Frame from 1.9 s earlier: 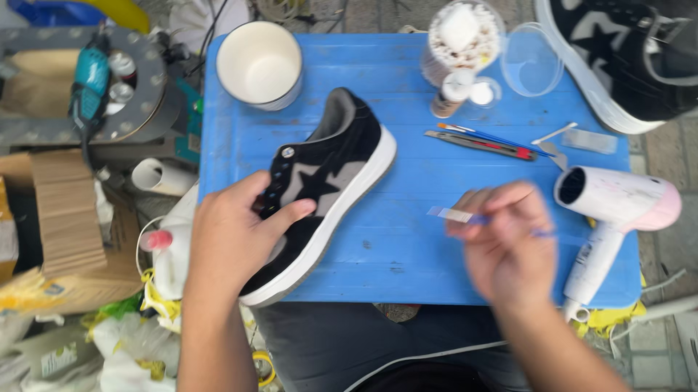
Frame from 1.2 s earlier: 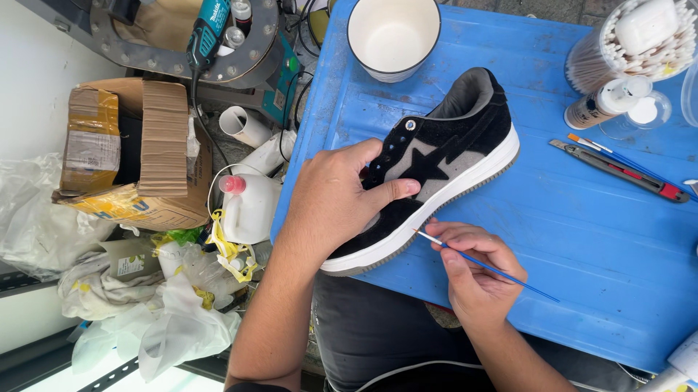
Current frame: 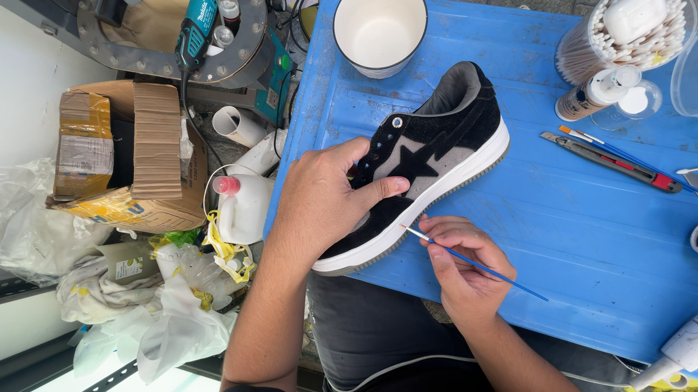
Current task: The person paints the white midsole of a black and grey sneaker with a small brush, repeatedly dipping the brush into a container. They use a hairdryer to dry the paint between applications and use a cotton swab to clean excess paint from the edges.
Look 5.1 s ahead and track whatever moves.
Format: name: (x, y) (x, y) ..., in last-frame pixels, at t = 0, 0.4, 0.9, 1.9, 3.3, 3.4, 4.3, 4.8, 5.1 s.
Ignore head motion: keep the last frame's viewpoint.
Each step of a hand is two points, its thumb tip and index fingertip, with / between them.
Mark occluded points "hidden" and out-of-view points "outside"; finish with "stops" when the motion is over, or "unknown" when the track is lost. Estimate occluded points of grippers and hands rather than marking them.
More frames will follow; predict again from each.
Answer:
thin blue fine-tipped paintbrush: (474, 264) (475, 264) (475, 263) (475, 263) outside outside outside (485, 254) (483, 263)
left hand: (408, 188)/(363, 178) (410, 187)/(365, 177) (410, 187)/(364, 177) (409, 187)/(366, 173) (401, 182)/(364, 170) (397, 180)/(367, 168) (400, 180)/(365, 169) stops
right hand: (432, 245)/(438, 242) (430, 247)/(436, 244) (433, 245)/(439, 242) (431, 245)/(438, 240) outside outside outside (443, 246)/(448, 237) (436, 250)/(441, 246)

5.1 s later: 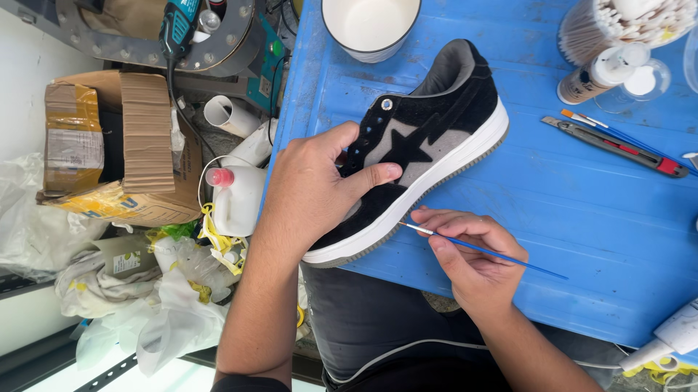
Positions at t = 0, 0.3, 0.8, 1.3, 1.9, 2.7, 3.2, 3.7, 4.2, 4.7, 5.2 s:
thin blue fine-tipped paintbrush: (483, 250) (479, 256) (477, 256) (478, 256) (476, 257) (474, 258) (472, 258) (469, 267) stops
right hand: (435, 238)/(440, 234) (425, 239)/(434, 235) (424, 239)/(433, 234) (427, 240)/(434, 235) (423, 241)/(432, 236) (422, 240)/(431, 236) (420, 240)/(430, 234) (416, 249)/(425, 245) stops

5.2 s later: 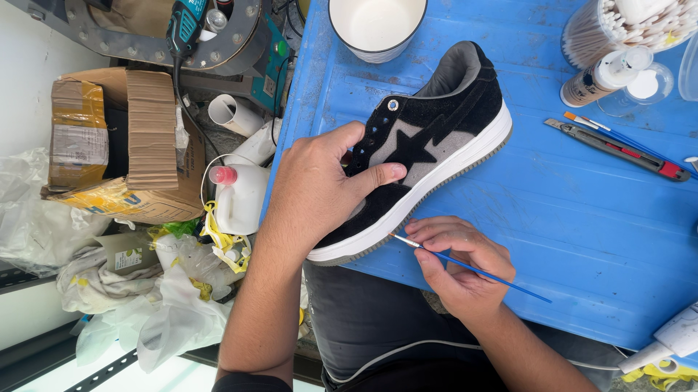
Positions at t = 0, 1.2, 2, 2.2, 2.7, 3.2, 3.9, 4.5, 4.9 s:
black and grey sneaker with white midsole: (414, 157) (413, 157) (414, 156) (414, 156) (415, 155) (413, 155) (412, 155) (406, 152) (400, 156)
thin blue fine-tipped paintbrush: (471, 268) (477, 265) (478, 250) (480, 250) (480, 250) (479, 248) (480, 246) (578, 289) (623, 272)
left hand: (408, 173)/(360, 160) (408, 173)/(361, 159) (406, 174)/(363, 156) (407, 173)/(363, 157) (407, 172)/(363, 157) (406, 171)/(364, 157) (404, 172)/(361, 157) (394, 168)/(343, 157) (391, 168)/(351, 152)
right hand: (416, 249)/(425, 245) (425, 246)/(435, 243) (433, 232)/(440, 227) (434, 233)/(441, 228) (434, 233)/(442, 228) (433, 229)/(440, 223) (433, 228)/(443, 223) (553, 275)/(553, 269) (618, 255)/(614, 233)

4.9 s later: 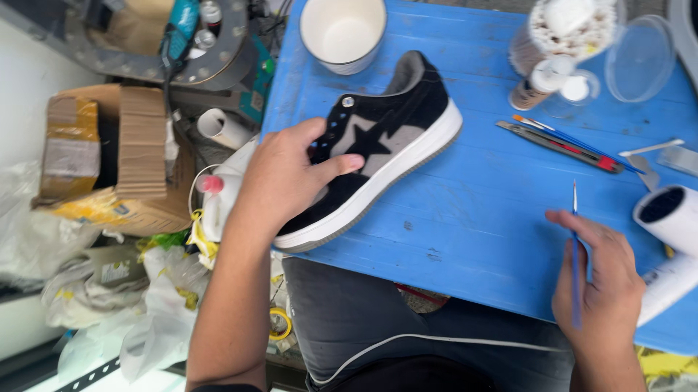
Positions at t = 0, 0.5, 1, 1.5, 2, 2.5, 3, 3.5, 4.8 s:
black and grey sneaker with white midsole: (371, 151) (390, 160) (384, 156) (381, 155) (383, 157) stops
thin blue fine-tipped paintbrush: (576, 254) (586, 179) stops
white and pink hairdryer: (678, 240) (678, 240) (697, 236) (542, 239) (513, 262) (482, 242) (471, 251) (460, 257) (459, 256)
left hand: (362, 162)/(327, 149) (383, 167)/(348, 152) (378, 169)/(337, 155) (373, 169)/(333, 156) (377, 171)/(338, 158) (377, 175)/(338, 159) (380, 173)/(339, 161) (378, 178)/(344, 159) (380, 177)/(347, 160)
right hand: (573, 240)/(567, 218) (610, 235)/(630, 192) (635, 302)/(665, 308) (551, 303)/(572, 269) (496, 294)/(514, 270) (486, 285)/(490, 244) (476, 288)/(475, 247) (468, 289)/(464, 252) (464, 285)/(461, 251)

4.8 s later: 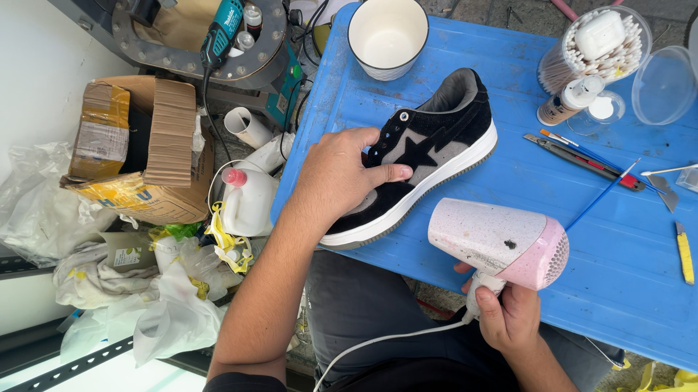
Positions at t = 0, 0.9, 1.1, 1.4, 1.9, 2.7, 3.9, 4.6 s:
black and grey sneaker with white midsole: (418, 162) (419, 163) (419, 163) (419, 164) (422, 162) (415, 156) (406, 143) (438, 197)
white and pink hairdryer: (497, 249) (491, 251) (489, 252) (488, 252) (552, 236) (555, 240) (668, 280) (550, 288)
left hand: (413, 178)/(379, 160) (414, 180)/(379, 161) (413, 180)/(380, 163) (412, 179)/(377, 163) (412, 175)/(374, 161) (407, 166)/(378, 151) (394, 149)/(376, 126) (431, 195)/(404, 171)
right hand: (482, 289)/(479, 258) (479, 290)/(477, 259) (477, 289)/(474, 260) (476, 288)/(476, 261) (512, 275)/(537, 247) (538, 286)/(536, 250) (669, 344)/(689, 311) (648, 309)/(647, 275)

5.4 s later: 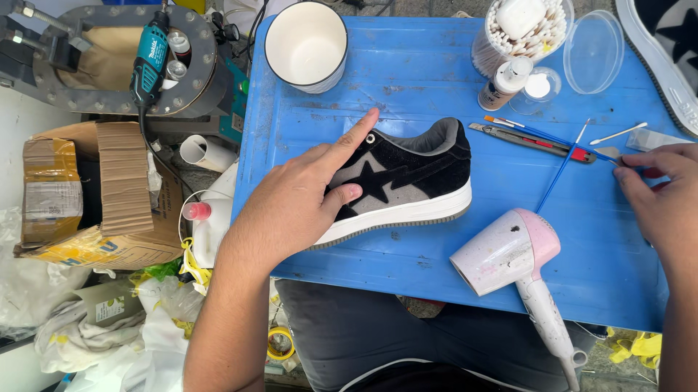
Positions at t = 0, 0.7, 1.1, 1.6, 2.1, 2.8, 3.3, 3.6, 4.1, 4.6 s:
black and grey sneaker with white midsole: (374, 191) (377, 188) (371, 184) (363, 182) stops
small metal scraper blade: (611, 155) (605, 174) (623, 171) (411, 200) (401, 204) (400, 206) (400, 207) (399, 207) (399, 208) (409, 225)
left hand: (362, 197)/(373, 111) (362, 188)/(362, 175) (361, 186)/(361, 172) (374, 203)/(351, 173) stops
right hand: (622, 173)/(630, 166) (615, 191)/(628, 169) (632, 186)/(644, 178) (432, 211)/(425, 191) (416, 216)/(412, 200) (414, 218)/(411, 201) (415, 217)/(411, 202) (413, 218)/(409, 203) (412, 218)/(408, 203) (420, 232)/(433, 228)

